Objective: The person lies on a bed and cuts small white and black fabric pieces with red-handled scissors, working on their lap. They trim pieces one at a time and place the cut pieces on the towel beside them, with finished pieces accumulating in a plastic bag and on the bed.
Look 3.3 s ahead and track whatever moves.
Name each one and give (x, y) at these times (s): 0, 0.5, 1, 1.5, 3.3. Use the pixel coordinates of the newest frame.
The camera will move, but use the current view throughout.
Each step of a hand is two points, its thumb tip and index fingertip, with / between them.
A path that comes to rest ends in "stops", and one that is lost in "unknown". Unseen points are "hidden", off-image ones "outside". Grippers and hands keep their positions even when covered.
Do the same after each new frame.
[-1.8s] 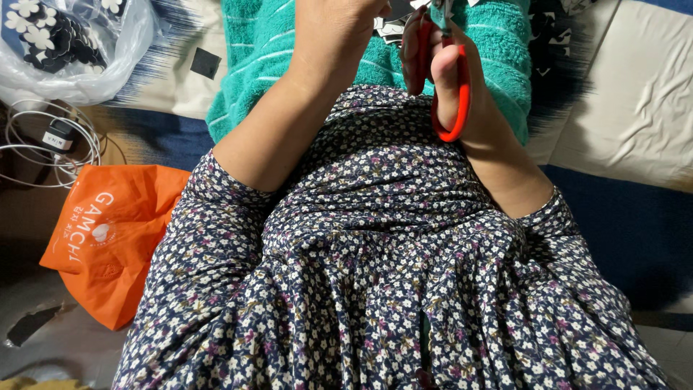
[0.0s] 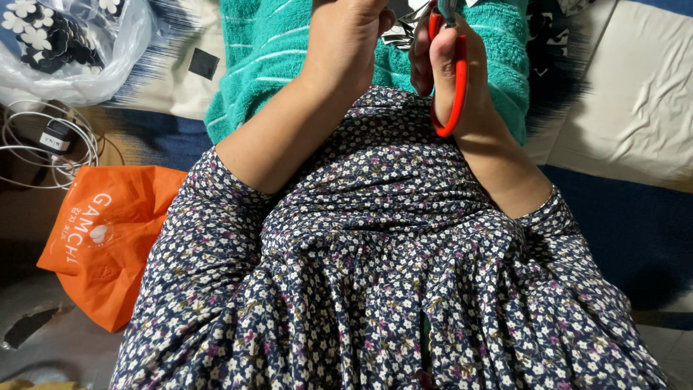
red-handled scissors: (447, 35) (443, 32) (459, 31) (456, 15) (448, 25)
right hand: (449, 36)/(420, 53) (437, 40)/(417, 56) (453, 26)/(424, 37) outside/(440, 3) (432, 51)/(412, 39)

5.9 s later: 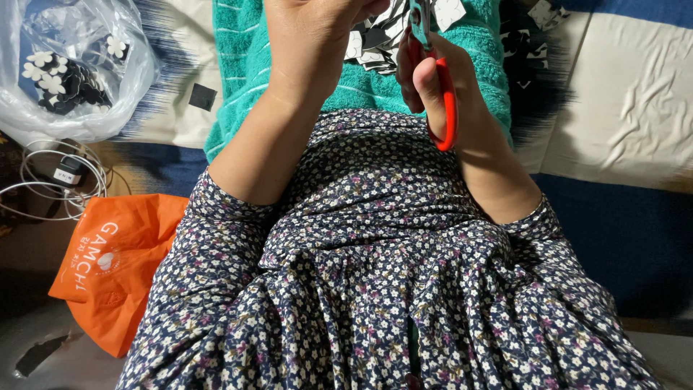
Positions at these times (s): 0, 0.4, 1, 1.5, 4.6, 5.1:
left hand: outside outside outside/(383, 1) outside unknown
right hand: (425, 73)/(403, 76) (421, 70)/(398, 75) (443, 59)/(410, 74) (432, 59)/(412, 73) (422, 62)/(399, 72) (414, 53)/(399, 72)

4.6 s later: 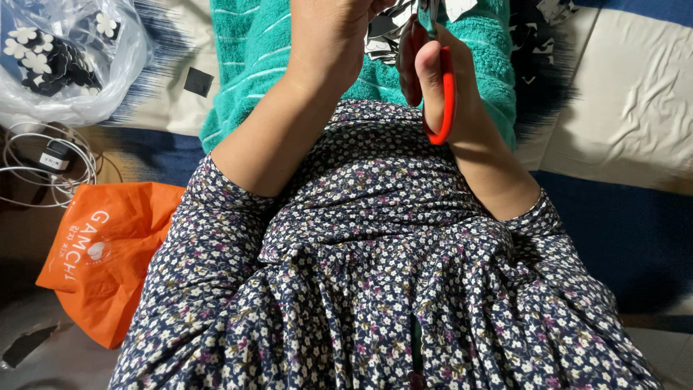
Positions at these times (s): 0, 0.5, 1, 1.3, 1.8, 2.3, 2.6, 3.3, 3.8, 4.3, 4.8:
red-handled scissors: (430, 41) (429, 39) (429, 44) (431, 42) (419, 49) stops
right hand: (430, 53)/(404, 63) (421, 44)/(404, 63) (416, 48)/(408, 70) (423, 55)/(410, 73) (399, 82)/(390, 74) (394, 78)/(387, 57) (407, 70)/(388, 61) (406, 66)/(400, 78) (404, 73)/(393, 64) (401, 74)/(402, 79) (404, 80)/(398, 73)

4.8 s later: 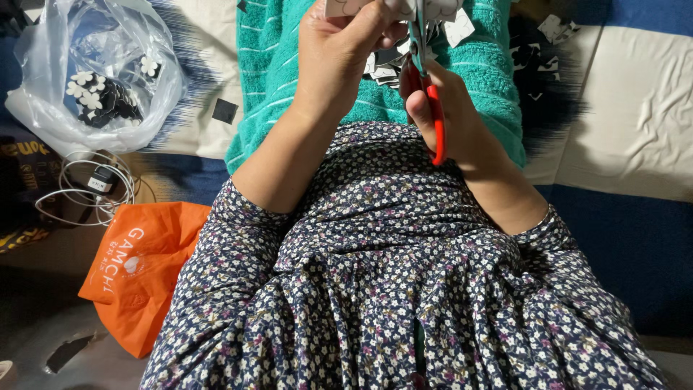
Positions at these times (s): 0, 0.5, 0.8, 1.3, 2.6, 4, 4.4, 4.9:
left hand: (382, 2)/(392, 10) (380, 0)/(394, 9) (389, 0)/(390, 14) (390, 2)/(395, 12) outside outside/(386, 5) outside/(387, 7) outside/(382, 6)
right hand: (409, 101)/(405, 96) (414, 93)/(408, 92) (425, 91)/(410, 91) (426, 87)/(410, 91) (416, 75)/(410, 90) (412, 84)/(403, 94) (409, 91)/(404, 94) (408, 90)/(409, 102)

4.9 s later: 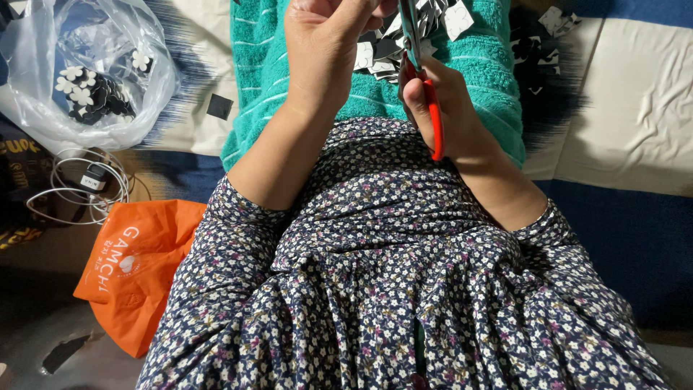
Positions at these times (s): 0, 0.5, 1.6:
left hand: outside outside outside/(391, 11)
right hand: (406, 85)/(407, 97) (403, 82)/(402, 95) (411, 84)/(398, 72)

